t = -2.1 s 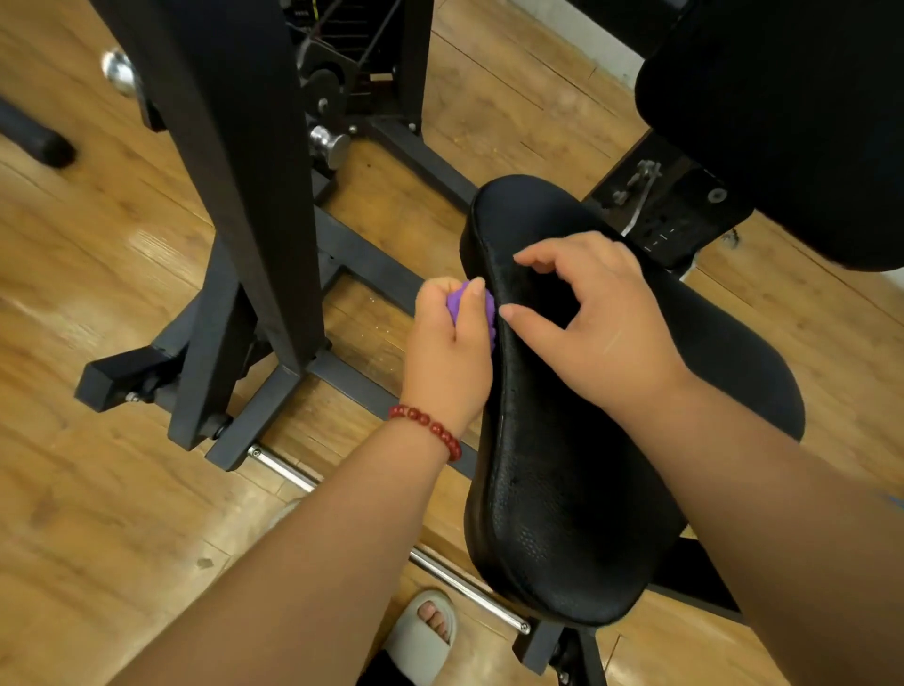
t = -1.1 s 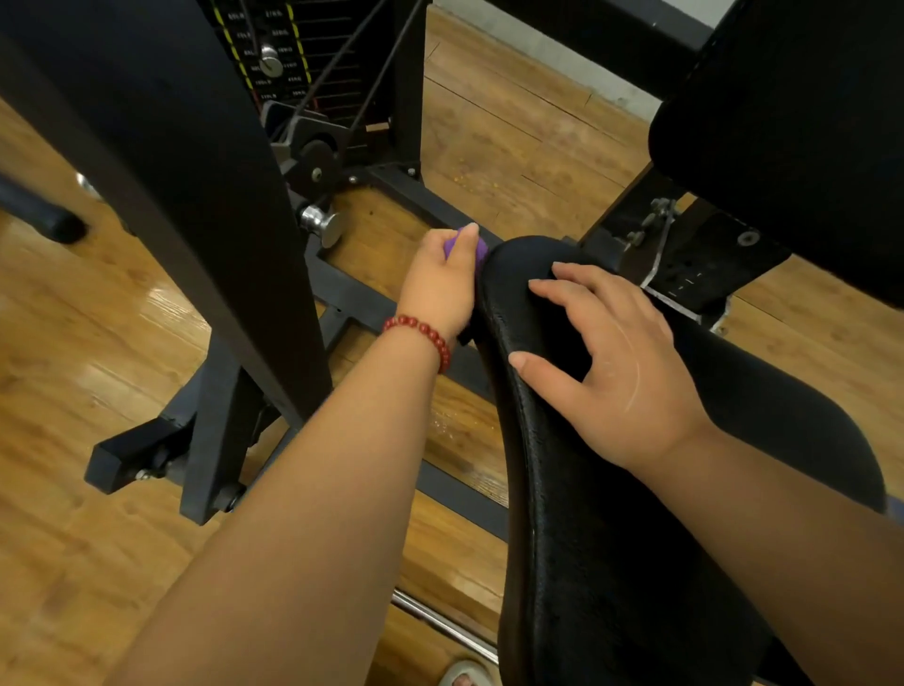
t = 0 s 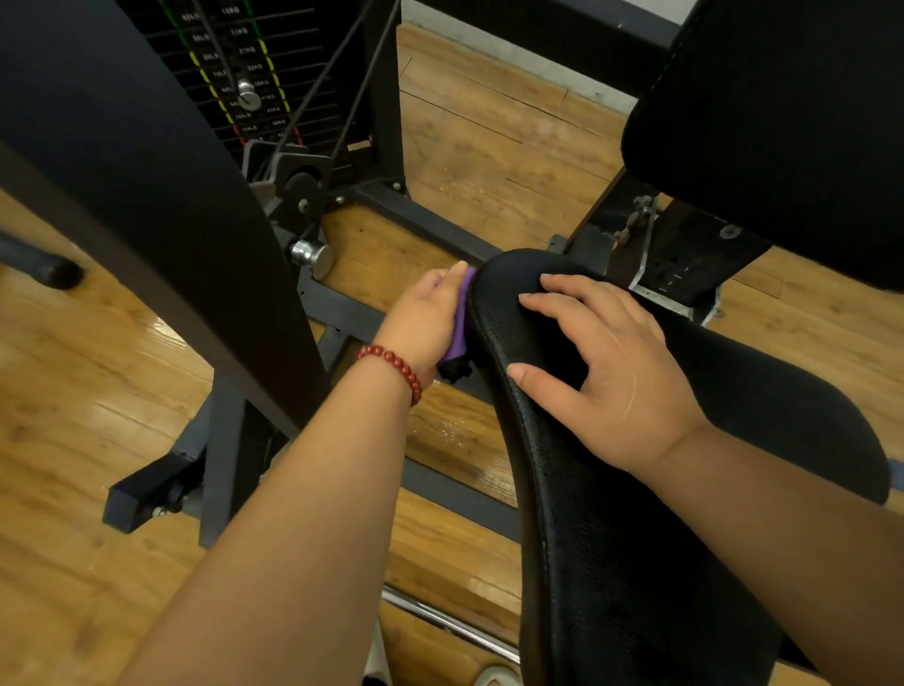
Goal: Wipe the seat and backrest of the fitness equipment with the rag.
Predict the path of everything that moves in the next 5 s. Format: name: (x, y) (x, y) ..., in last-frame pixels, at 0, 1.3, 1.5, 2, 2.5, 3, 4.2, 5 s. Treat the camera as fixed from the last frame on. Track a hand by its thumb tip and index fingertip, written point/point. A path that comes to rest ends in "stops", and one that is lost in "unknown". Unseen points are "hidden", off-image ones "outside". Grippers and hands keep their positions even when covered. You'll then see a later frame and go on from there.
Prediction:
purple rag with black trim: (459, 322) (521, 478) (565, 563) hidden hidden hidden hidden hidden
left hand: (466, 258)/(482, 277) (563, 485)/(525, 419) (555, 578)/(570, 494) unknown
right hand: (517, 361)/(518, 291) (600, 454)/(602, 390) (644, 554)/(644, 473) unknown

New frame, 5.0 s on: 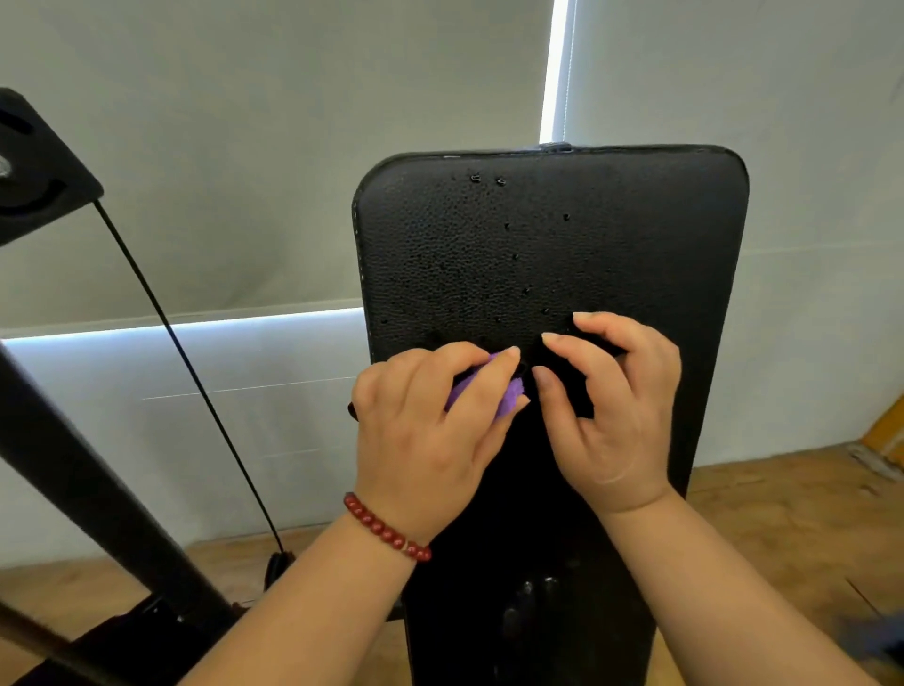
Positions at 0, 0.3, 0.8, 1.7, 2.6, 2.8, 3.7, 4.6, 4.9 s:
purple rag with black trim: (497, 395) (503, 397) (528, 380) (471, 158) (429, 210) (431, 223) (444, 228) hidden hidden
left hand: (513, 380)/(509, 343) (492, 390)/(507, 338) (546, 351)/(550, 296) (391, 218)/(384, 142) (354, 214)/(363, 149) (352, 217)/(366, 153) (353, 222)/(362, 152) (384, 222)/(375, 145) (422, 236)/(416, 156)
right hand: (546, 355)/(556, 323) (549, 356)/(555, 324) (535, 301)/(545, 249) (497, 159)/(480, 124) (461, 235)/(439, 186) (464, 264)/(443, 218) (466, 259)/(445, 213) (508, 270)/(464, 236) (512, 261)/(475, 220)

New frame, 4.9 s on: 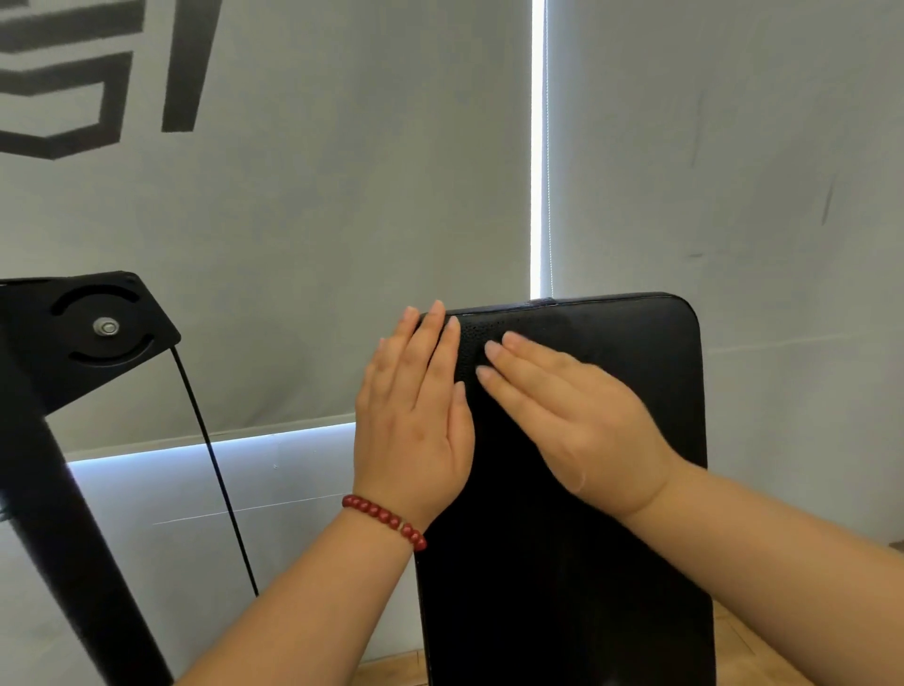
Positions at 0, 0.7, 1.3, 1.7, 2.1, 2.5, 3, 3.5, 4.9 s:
purple rag with black trim: hidden (529, 334) (543, 353) (586, 336) (607, 326) (574, 345) (581, 340) (621, 328) (638, 392)
left hand: (448, 373)/(442, 315) (492, 378)/(484, 311) (490, 377)/(484, 312) (493, 378)/(487, 311) (492, 379)/(487, 312) (493, 380)/(487, 313) (505, 388)/(510, 323) (516, 392)/(525, 330) (582, 443)/(600, 371)
right hand: (520, 388)/(488, 358) (570, 356)/(548, 321) (592, 377)/(562, 336) (616, 368)/(576, 326) (633, 351)/(613, 307) (606, 377)/(578, 331) (635, 363)/(597, 326) (659, 347)/(636, 312) (682, 413)/(660, 379)

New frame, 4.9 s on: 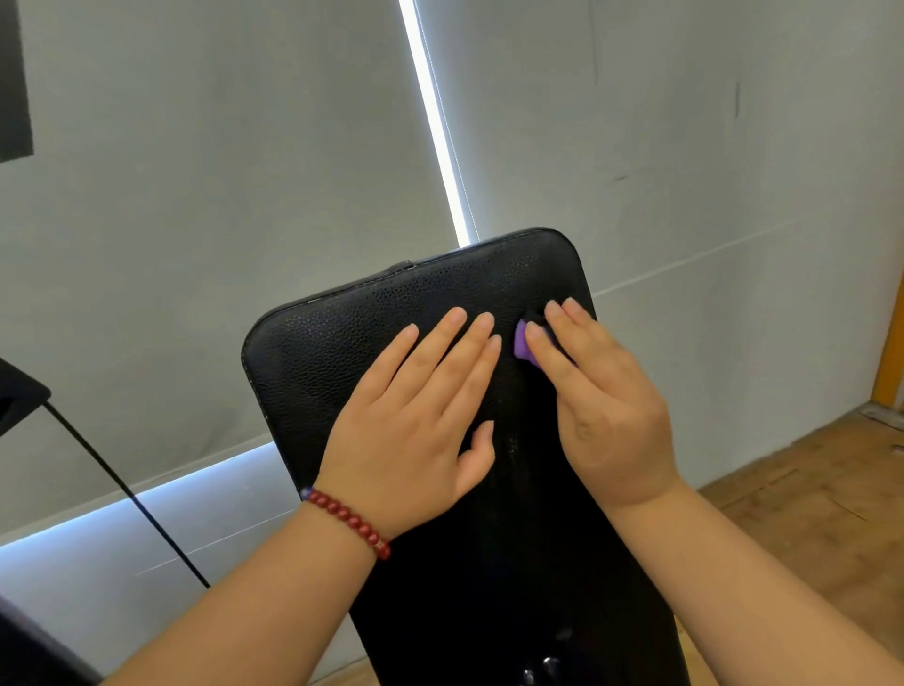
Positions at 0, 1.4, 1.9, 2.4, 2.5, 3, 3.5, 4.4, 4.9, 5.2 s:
purple rag with black trim: (527, 339) (555, 424) (520, 406) (469, 372) (460, 353) (460, 396) (444, 434) (349, 455) (308, 412) (321, 457)
left hand: (476, 408)/(479, 327) (505, 477)/(502, 391) (467, 468)/(457, 382) (455, 463)/(442, 385) (453, 464)/(439, 385) (443, 464)/(423, 384) (389, 465)/(319, 393) (311, 478)/(265, 420) (298, 478)/(283, 417) (303, 482)/(286, 421)
right hand: (573, 352)/(546, 321) (588, 438)/(565, 402) (556, 405)/(528, 377) (512, 374)/(481, 342) (502, 358)/(469, 326) (496, 411)/(463, 376) (477, 449)/(441, 419) (375, 471)/(345, 438) (338, 402)/(307, 386) (343, 477)/(312, 454)

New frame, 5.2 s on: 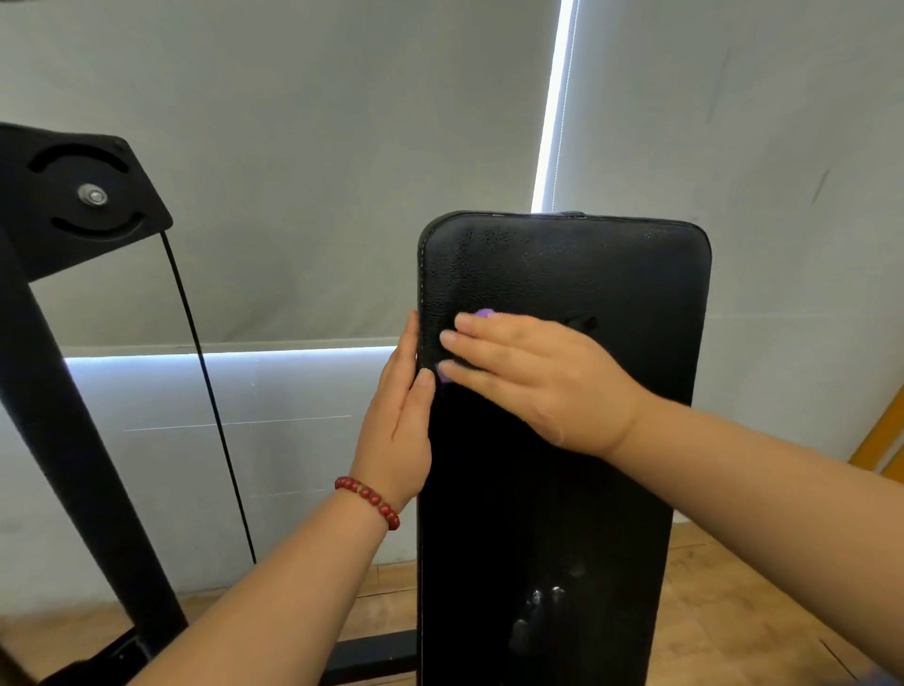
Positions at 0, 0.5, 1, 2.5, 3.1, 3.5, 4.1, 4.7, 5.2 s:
purple rag with black trim: (460, 351) (444, 293) (451, 268) (468, 402) (514, 439) (525, 452) (569, 379) (592, 418) (601, 455)
left hand: (425, 369)/(417, 315) (424, 366)/(416, 310) (426, 367)/(420, 313) (433, 404)/(417, 332) (464, 408)/(467, 340) (487, 410)/(479, 340) (523, 420)/(525, 348) (561, 452)/(571, 383) (568, 476)/(593, 411)
right hand: (480, 371)/(447, 347) (484, 290)/(449, 271) (471, 293)/(435, 271) (483, 432)/(460, 391) (516, 472)/(510, 430) (539, 474)/(535, 432) (603, 398)/(586, 366) (629, 443)/(606, 406) (621, 480)/(612, 446)

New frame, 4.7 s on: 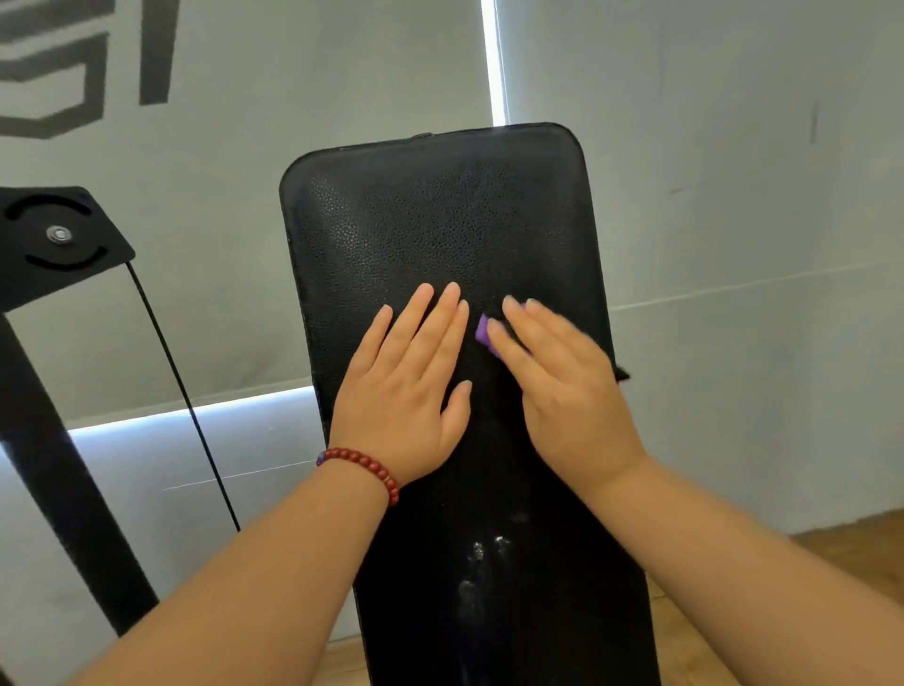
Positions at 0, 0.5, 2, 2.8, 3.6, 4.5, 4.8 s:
purple rag with black trim: (487, 332) (514, 375) (569, 346) (531, 387) (472, 396) (399, 360) (392, 433)
left hand: (460, 372)/(454, 297) (474, 398)/(485, 324) (488, 422)/(515, 363) (458, 443)/(480, 372) (440, 426)/(438, 351) (371, 412)/(292, 365) (341, 445)/(342, 406)
right hand: (530, 349)/(502, 318) (543, 400)/(521, 362) (615, 365)/(585, 334) (570, 393)/(541, 368) (506, 393)/(481, 374) (440, 370)/(410, 348) (424, 433)/(398, 420)

